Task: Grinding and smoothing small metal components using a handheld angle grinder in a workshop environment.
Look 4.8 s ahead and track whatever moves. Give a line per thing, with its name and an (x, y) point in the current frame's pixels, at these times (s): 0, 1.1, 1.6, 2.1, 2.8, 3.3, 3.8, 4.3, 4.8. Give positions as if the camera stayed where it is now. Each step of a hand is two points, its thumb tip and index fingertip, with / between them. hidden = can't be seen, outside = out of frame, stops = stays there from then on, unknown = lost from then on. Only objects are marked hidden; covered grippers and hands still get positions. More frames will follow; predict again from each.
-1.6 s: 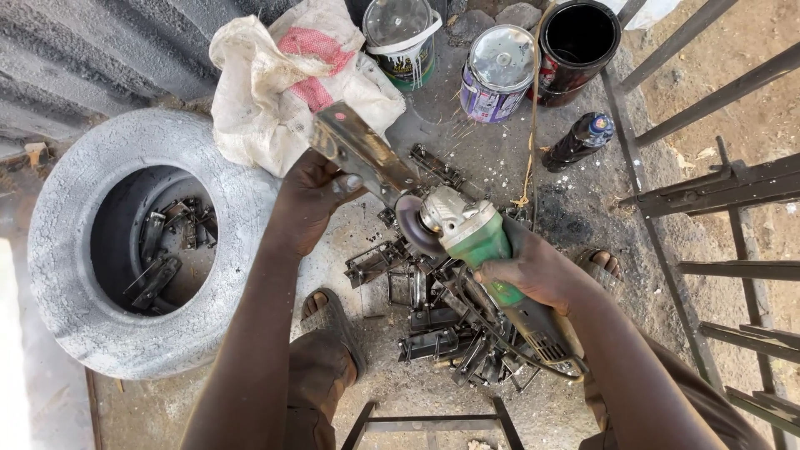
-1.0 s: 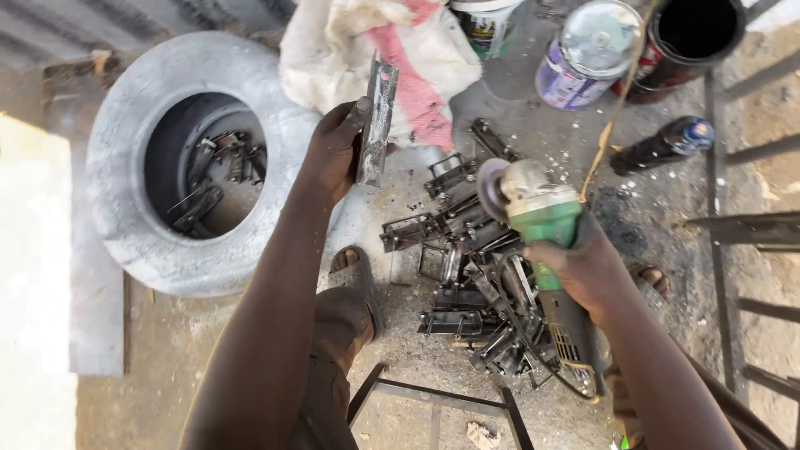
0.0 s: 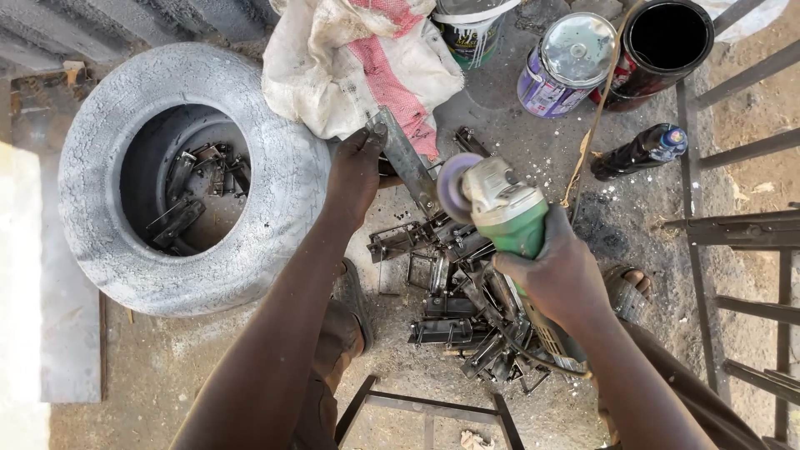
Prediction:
green angle grinder: (515, 231) (494, 236) (499, 242) (527, 245) (503, 233) (566, 229) (590, 226) (573, 226) (607, 226)
metal plate with holes: (408, 162) (280, 206) (270, 203) stops
square metal U-bolt: (386, 278) (386, 278) (386, 278) (348, 241) (272, 169) (242, 227) (248, 220) stops
left hand: (380, 130)/(394, 143) (259, 163)/(243, 187) (266, 193)/(244, 197) (389, 271)/(378, 270) (269, 157)/(276, 173) (220, 213)/(237, 212) (230, 207)/(246, 207) (229, 205)/(246, 207) (235, 208)/(251, 207)
right hand: (494, 262)/(526, 226) (479, 272)/(504, 240) (481, 275)/(501, 234) (504, 266)/(520, 227) (482, 251)/(503, 221) (548, 252)/(553, 226) (577, 254)/(576, 227) (564, 244)/(588, 192) (596, 255)/(588, 244)

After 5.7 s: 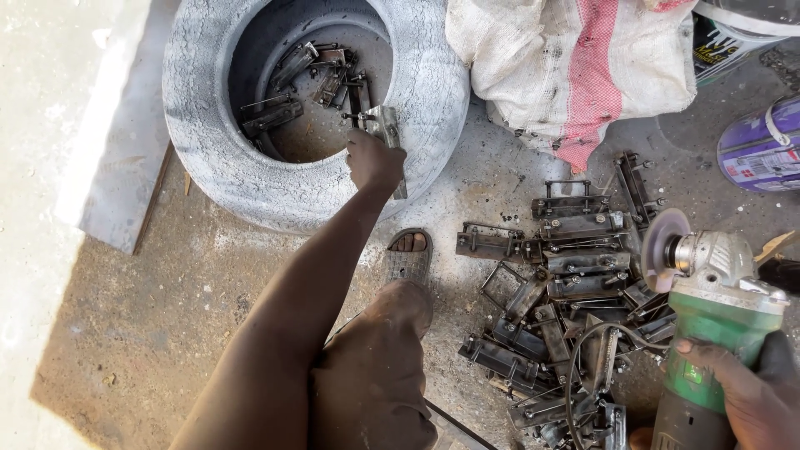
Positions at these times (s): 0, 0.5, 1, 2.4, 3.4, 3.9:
green angle grinder: (719, 328) (721, 326) (712, 331) (774, 358) outside outside
metal plate with holes: (391, 148) (374, 200) (312, 293) hidden hidden hidden
square metal U-bolt: (362, 135) (357, 197) hidden hidden hidden hidden
metal clamp bracket with bolts: (489, 241) (489, 241) (489, 241) (489, 241) (481, 292) (527, 221)
left hand: (397, 157)/(367, 139) (361, 172)/(370, 183) (344, 258)/(327, 252) (328, 256)/(324, 257) (493, 287)/(481, 279) (547, 182)/(582, 207)
right hand: (678, 337)/(723, 304) (682, 334)/(727, 300) (676, 339)/(703, 308) (727, 376)/(754, 330) (788, 384)/outside outside

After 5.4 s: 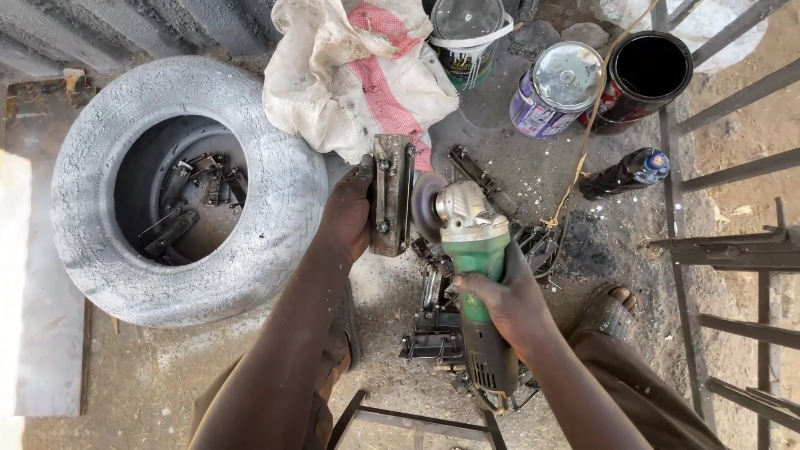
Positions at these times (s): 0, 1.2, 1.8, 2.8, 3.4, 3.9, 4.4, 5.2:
green angle grinder: (476, 256) (481, 257) (491, 256) (486, 263) (524, 232) (528, 234) (525, 237) (531, 232)
metal clamp bracket with bolts: (391, 195) (413, 208) (420, 225) (408, 220) (429, 226) (454, 237) (449, 233) (466, 244)
left hand: (374, 155)/(389, 168) (392, 165)/(406, 177) (399, 177)/(415, 191) (392, 178)/(407, 187) (400, 197)/(416, 198) (415, 204)/(433, 210) (416, 192)/(432, 204) (424, 207)/(439, 216)
right hand: (443, 281)/(467, 246) (455, 280)/(474, 245) (462, 280)/(484, 241) (456, 285)/(478, 243) (498, 259)/(542, 222) (502, 260)/(549, 225) (502, 262)/(546, 226) (508, 259)/(553, 221)

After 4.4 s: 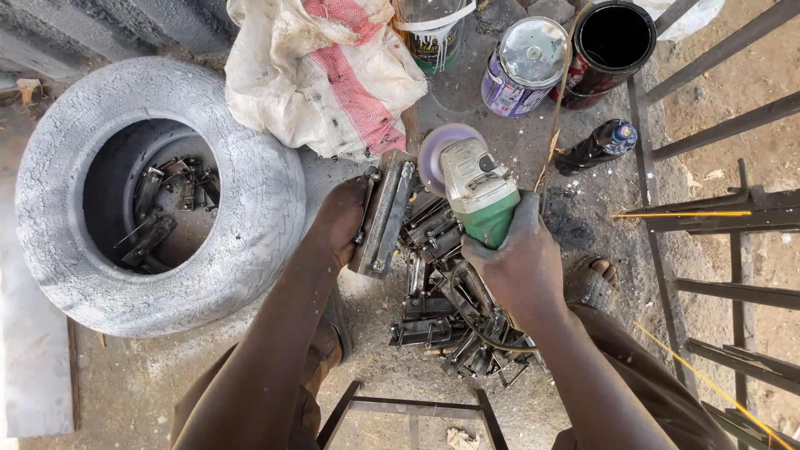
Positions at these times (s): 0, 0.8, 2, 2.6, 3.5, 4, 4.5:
green angle grinder: (489, 215) (495, 209) (455, 250) (443, 274) (471, 241) stops
metal clamp bracket with bolts: (384, 215) (396, 223) (347, 177) (352, 162) (372, 195) (372, 195) (377, 199)
left hand: (378, 179)/(395, 190) (389, 193)/(404, 201) (329, 146)/(348, 145) (321, 137)/(339, 127) (359, 163)/(378, 164) (362, 170)/(378, 170) (372, 172)/(388, 169)
right hand: (468, 242)/(509, 203) (474, 238)/(515, 197) (438, 288)/(453, 231) (436, 311)/(430, 261) (452, 282)/(467, 227) (458, 280)/(474, 228) (459, 281)/(471, 224)

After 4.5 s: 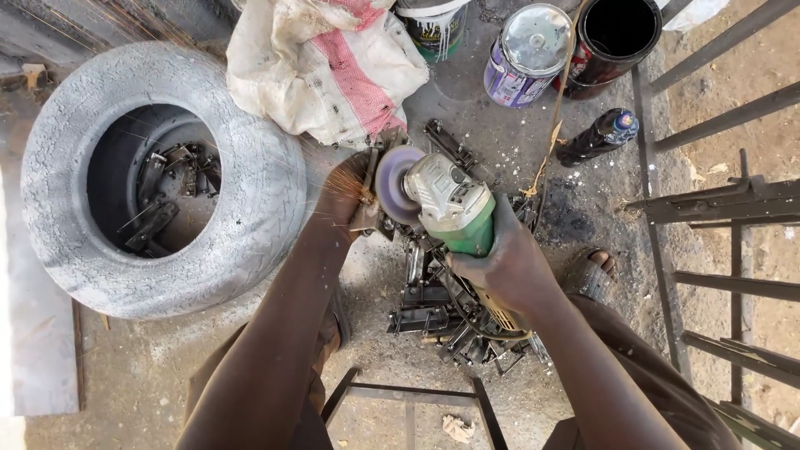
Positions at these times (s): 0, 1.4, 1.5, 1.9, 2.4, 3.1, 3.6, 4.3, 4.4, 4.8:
green angle grinder: (466, 231) (475, 231) (478, 221) (504, 204) (501, 203) (504, 202) (507, 202) (514, 200) (507, 202) (521, 198)
metal clamp bracket with bolts: (376, 185) (388, 193) (394, 197) (391, 184) (411, 202) (417, 206) (425, 210) (420, 206) (419, 211) (432, 217)
left hand: (371, 158)/(388, 156) (388, 149)/(405, 150) (395, 154)/(410, 155) (361, 151)/(392, 167) (406, 157)/(403, 177) (405, 150)/(403, 173) (416, 151)/(412, 174) (391, 150)/(429, 182) (390, 159)/(430, 185) (427, 232)/(438, 208)
right hand: (454, 266)/(467, 210) (451, 264)/(466, 215) (450, 255)/(466, 210) (467, 226)/(496, 199) (479, 229)/(518, 202) (484, 229)/(521, 200) (486, 226)/(526, 196) (485, 216)/(516, 190) (476, 224)/(508, 192) (492, 213)/(523, 193)

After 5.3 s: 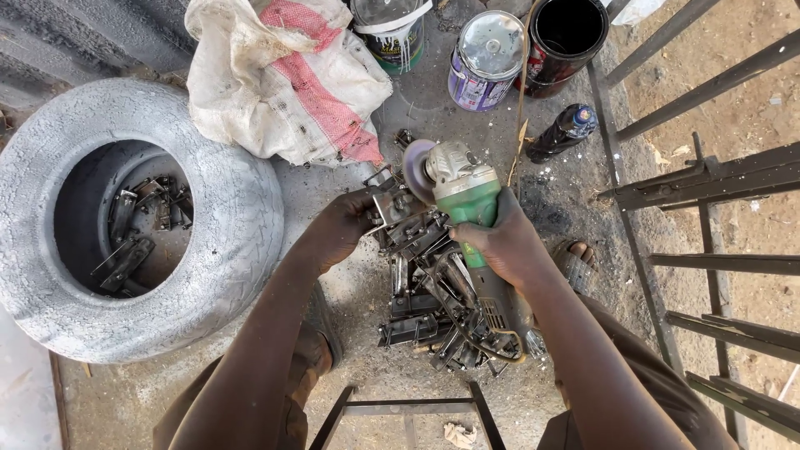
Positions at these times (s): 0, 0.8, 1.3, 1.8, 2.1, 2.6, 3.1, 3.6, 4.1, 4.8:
green angle grinder: (471, 209) (466, 225) (466, 221) (484, 203) (513, 184) (510, 190) (474, 205) (475, 205) (474, 203) (482, 206)
metal clamp bracket with bolts: (395, 205) (379, 211) (384, 209) (387, 196) (369, 195) (374, 192) (397, 217) (402, 218) (399, 215) (399, 208)
left hand: (393, 209)/(407, 199) (386, 202)/(401, 188) (387, 204)/(403, 197) (375, 195)/(391, 187) (333, 162)/(368, 191) (358, 205)/(362, 190) (393, 209)/(396, 190) (405, 216)/(409, 196) (395, 209)/(401, 195) (383, 199)/(394, 201)
right hand: (447, 228)/(470, 200) (445, 255)/(462, 205) (442, 250)/(460, 204) (459, 231)/(485, 199) (477, 201)/(506, 186) (472, 206)/(506, 190) (457, 233)/(489, 195) (460, 235)/(490, 195) (457, 233)/(490, 197) (468, 232)/(502, 198)

